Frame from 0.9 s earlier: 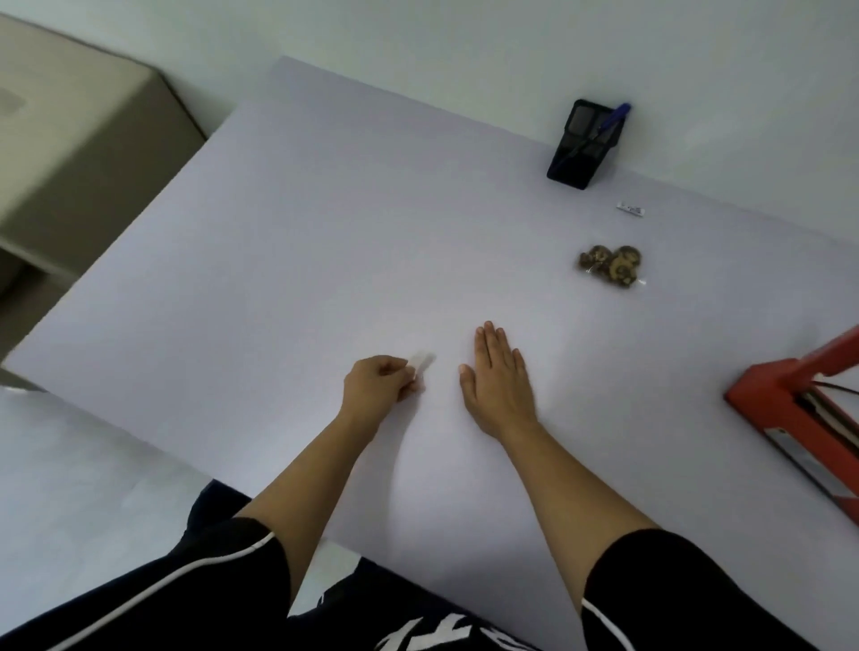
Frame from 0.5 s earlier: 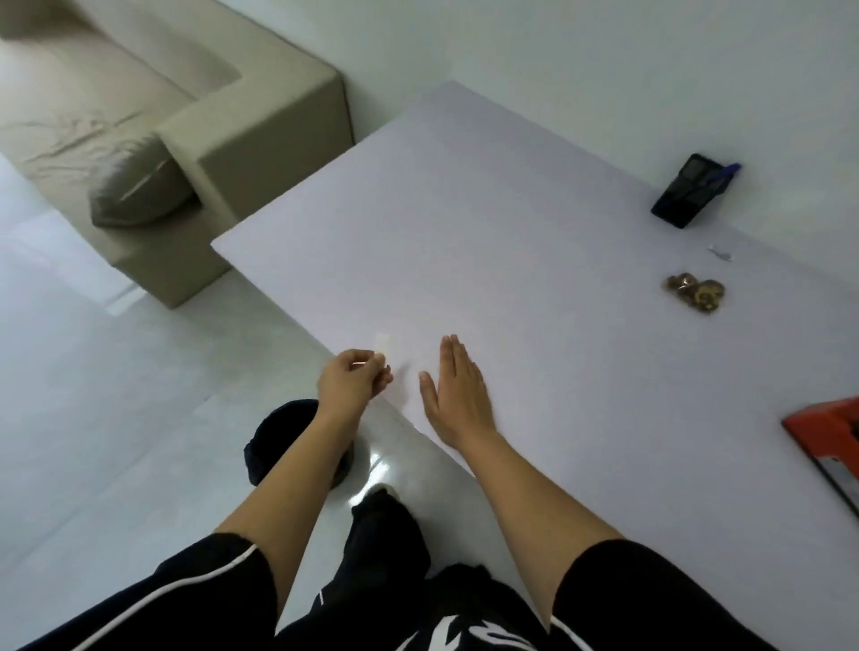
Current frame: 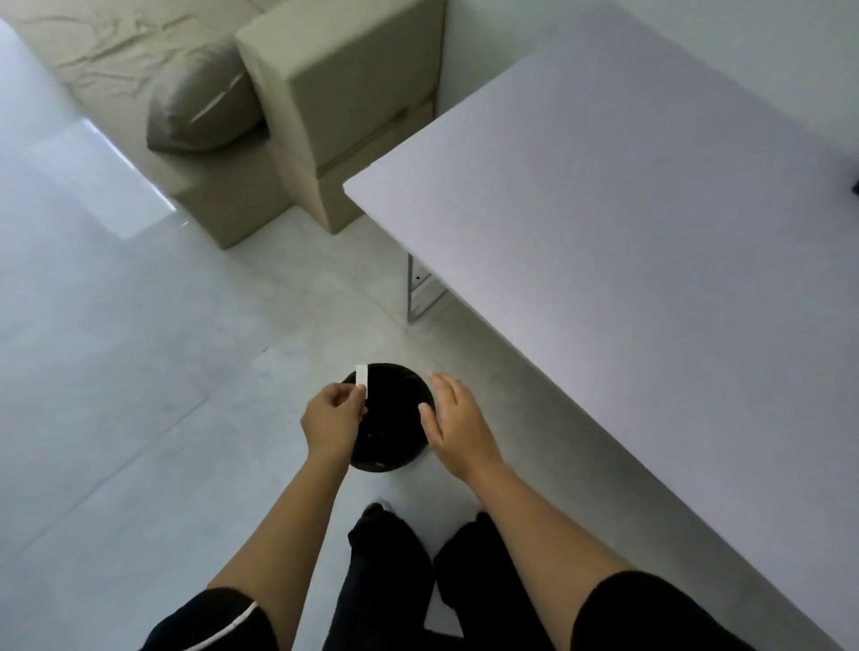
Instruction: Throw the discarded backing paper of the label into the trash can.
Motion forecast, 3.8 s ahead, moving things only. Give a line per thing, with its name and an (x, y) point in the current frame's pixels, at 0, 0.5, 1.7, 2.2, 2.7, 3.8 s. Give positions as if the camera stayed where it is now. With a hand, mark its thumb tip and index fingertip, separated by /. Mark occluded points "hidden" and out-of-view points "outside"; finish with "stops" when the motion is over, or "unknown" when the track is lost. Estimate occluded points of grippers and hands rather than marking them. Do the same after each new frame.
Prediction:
white label backing paper strip: (361, 377) (375, 416) hidden hidden hidden hidden
left hand: (358, 385)/(363, 392) (367, 421)/(370, 422) (344, 304)/(352, 333) (850, 157)/(803, 139) outside outside
right hand: (423, 402)/(431, 370) (415, 406)/(434, 388) (393, 326)/(413, 305) outside outside outside

